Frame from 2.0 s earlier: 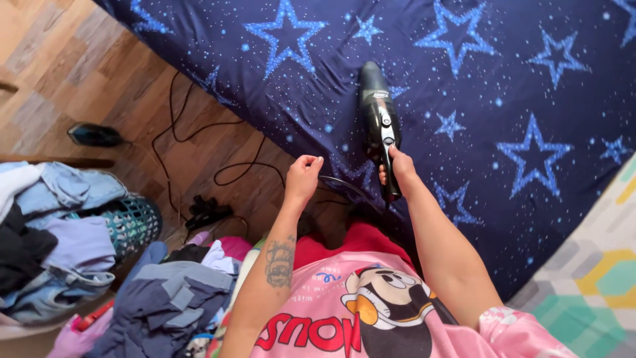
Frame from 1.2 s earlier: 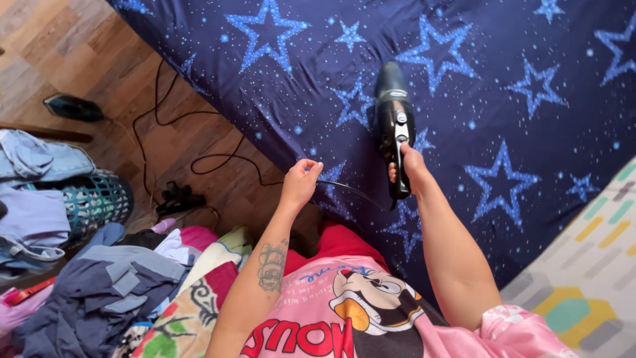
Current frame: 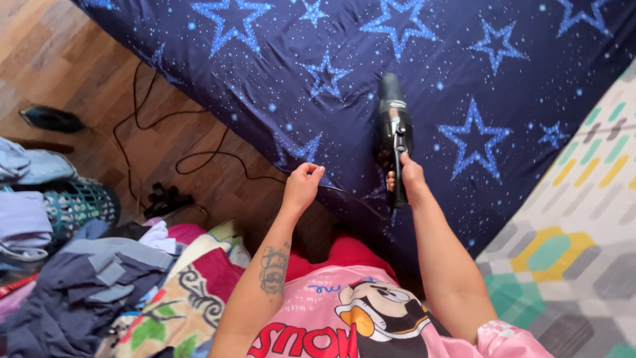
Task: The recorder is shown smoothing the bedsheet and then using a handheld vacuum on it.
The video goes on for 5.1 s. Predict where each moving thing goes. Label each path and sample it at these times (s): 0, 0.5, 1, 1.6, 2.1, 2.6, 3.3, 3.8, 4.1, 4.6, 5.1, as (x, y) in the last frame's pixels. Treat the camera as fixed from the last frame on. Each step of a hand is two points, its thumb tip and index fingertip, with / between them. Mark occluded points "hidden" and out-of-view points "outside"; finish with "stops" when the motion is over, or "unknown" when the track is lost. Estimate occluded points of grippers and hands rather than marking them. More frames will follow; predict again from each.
black handheld vacuum: (395, 132) (415, 112) (369, 144) (300, 181) (285, 137) (280, 73) (199, 94) (209, 53) (238, 13) outside outside
black vacuum power cord: (331, 188) (356, 181) (335, 205) (280, 236) (259, 199) (239, 141) (157, 110) (124, 75) (127, 17) outside outside
left hand: (322, 168)/(320, 173) (343, 163)/(338, 168) (323, 184)/(318, 187) (262, 215)/(262, 218) (238, 181)/(240, 186) (213, 126)/(216, 133) (143, 76)/(146, 84) (105, 40)/(111, 50) outside/(117, 1) outside outside
right hand: (405, 151)/(394, 167) (426, 128)/(418, 146) (387, 160)/(383, 181) (323, 193)/(325, 213) (309, 149)/(309, 169) (299, 84)/(300, 104) (223, 107)/(223, 127) (224, 74)/(216, 92) (247, 28)/(234, 43) outside outside

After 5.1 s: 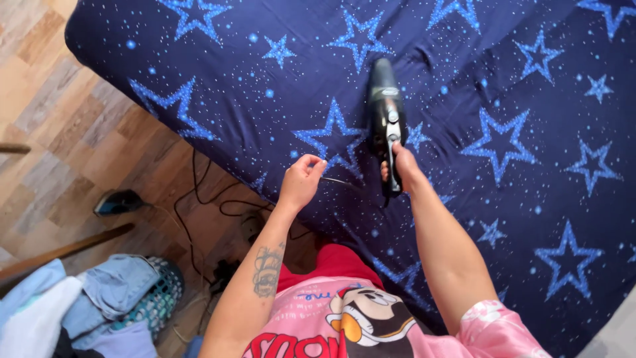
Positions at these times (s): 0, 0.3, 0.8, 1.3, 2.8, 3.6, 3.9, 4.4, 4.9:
black handheld vacuum: (388, 120) (347, 149) (330, 146) (356, 68) (330, 182) (388, 184) (366, 215) (292, 229) (298, 249)
black vacuum power cord: (333, 180) (294, 197) (262, 179) (276, 120) (266, 226) (323, 236) (299, 260) (243, 278) (274, 292)
left hand: (323, 162)/(320, 166) (290, 171)/(287, 173) (256, 153)/(254, 154) (265, 106)/(259, 107) (265, 204)/(259, 204) (318, 216)/(311, 217) (297, 236)/(292, 237) (239, 252)/(236, 254) (270, 270)/(268, 269)
right hand: (397, 140)/(385, 157) (355, 173)/(344, 188) (337, 170)/(324, 182) (363, 92)/(353, 106) (338, 207)/(327, 220) (397, 208)/(384, 222) (373, 243)/(360, 255) (307, 257)/(297, 272) (323, 273)/(320, 291)

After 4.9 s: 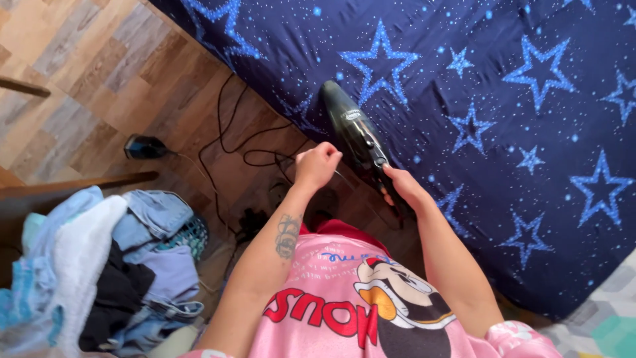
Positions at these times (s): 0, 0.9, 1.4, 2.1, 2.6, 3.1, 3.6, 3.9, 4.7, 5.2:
black handheld vacuum: (360, 142) (321, 109) (236, 35) outside outside outside outside outside outside outside
black vacuum power cord: (341, 176) (289, 153) (187, 89) (192, 32) outside outside outside outside outside outside
left hand: (339, 152)/(334, 155) (287, 129)/(275, 136) (180, 82)/(168, 67) (185, 18)/(170, 23) outside outside outside outside outside outside
right hand: (385, 164)/(381, 183) (348, 129)/(348, 146) (262, 56)/(262, 78) (251, 4)/(255, 28) outside/(263, 10) outside outside (249, 28)/(238, 43) outside/(279, 3) outside

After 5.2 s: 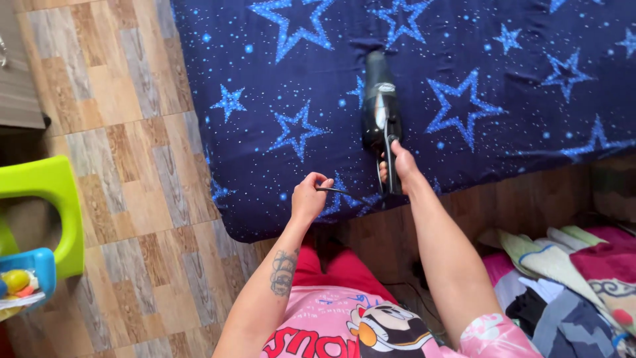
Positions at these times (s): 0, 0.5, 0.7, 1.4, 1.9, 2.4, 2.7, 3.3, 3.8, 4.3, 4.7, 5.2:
black handheld vacuum: (383, 117) (369, 176) (357, 195) (306, 126) (270, 156) (248, 202) (239, 212) (189, 192) (164, 191) (188, 180) (189, 185) (186, 188)
black vacuum power cord: (336, 191) (355, 231) (350, 245) (240, 203) (214, 218) (209, 269) (203, 274) (121, 277) (130, 272) (148, 284) (175, 287) (257, 259)
left hand: (332, 180)/(326, 182) (359, 221)/(346, 215) (355, 235)/(339, 227) (237, 199)/(230, 203) (211, 212)/(205, 211) (205, 262)/(193, 249) (192, 268)/(192, 272) (113, 247)/(139, 252) (126, 249)/(152, 229) (189, 233)/(194, 233) (208, 228)/(205, 233) (190, 235)/(189, 236)
right hand: (396, 139)/(384, 156) (390, 198)/(382, 215) (383, 217)/(376, 233) (319, 143)/(310, 161) (284, 181)/(275, 197) (270, 227)/(264, 245) (258, 235)/(250, 251) (201, 211)/(186, 224) (194, 207)/(168, 211) (215, 205)/(192, 206) (228, 240)/(233, 242) (296, 244)/(314, 240)

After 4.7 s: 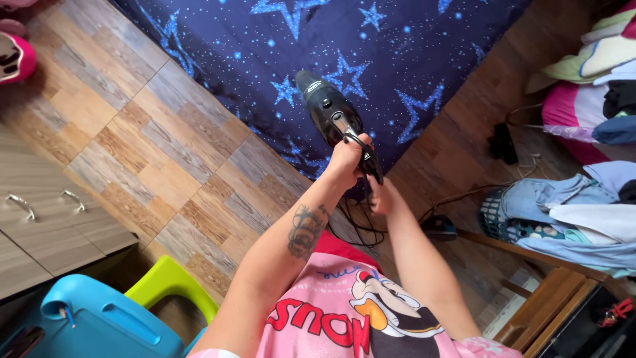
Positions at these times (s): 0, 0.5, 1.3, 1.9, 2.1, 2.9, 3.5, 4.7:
black handheld vacuum: (334, 117) (341, 110) (263, 68) (210, 11) (205, 3) outside outside outside
black vacuum power cord: (362, 221) (397, 172) (305, 113) (245, 71) (240, 60) (248, 9) outside outside
left hand: (369, 138)/(369, 145) (366, 143)/(364, 146) (305, 91)/(306, 95) (235, 40)/(240, 47) (229, 34)/(235, 41) outside outside outside
right hand: (367, 170)/(367, 177) (423, 132)/(432, 124) (284, 79)/(284, 76) (231, 32)/(238, 25) (222, 17)/(240, 13) outside outside outside

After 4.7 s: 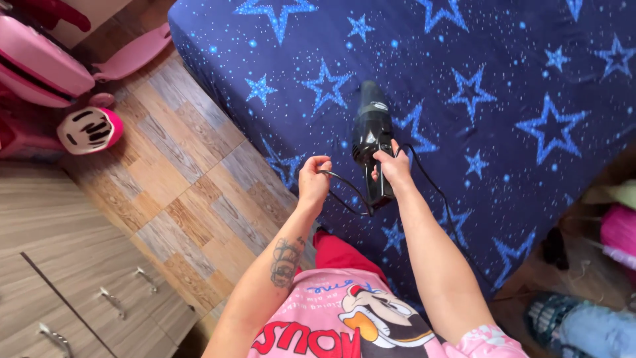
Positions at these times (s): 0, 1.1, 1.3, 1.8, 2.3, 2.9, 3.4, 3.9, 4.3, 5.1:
black handheld vacuum: (373, 137) (289, 147) (280, 148) (317, 96) (326, 57) (252, 82) (201, 86) (242, 31) outside (137, 5)
black vacuum power cord: (344, 182) (284, 184) (279, 184) (279, 135) (285, 99) (221, 115) (178, 109) (176, 56) (177, 25) (72, 10)
left hand: (331, 162)/(331, 160) (277, 163)/(275, 159) (272, 162)/(271, 159) (263, 113)/(262, 112) (267, 78)/(267, 78) (219, 91)/(220, 88) (177, 83)/(181, 78) (157, 25)/(161, 23) (155, 6)/(154, 6) outside
right hand: (375, 156)/(393, 138) (296, 174)/(312, 149) (288, 174)/(304, 151) (316, 112)/(337, 99) (324, 71)/(348, 61) (245, 103)/(274, 92) (191, 105)/(225, 96) (231, 42)/(265, 44) (240, 1)/(273, 6) (114, 15)/(159, 26)

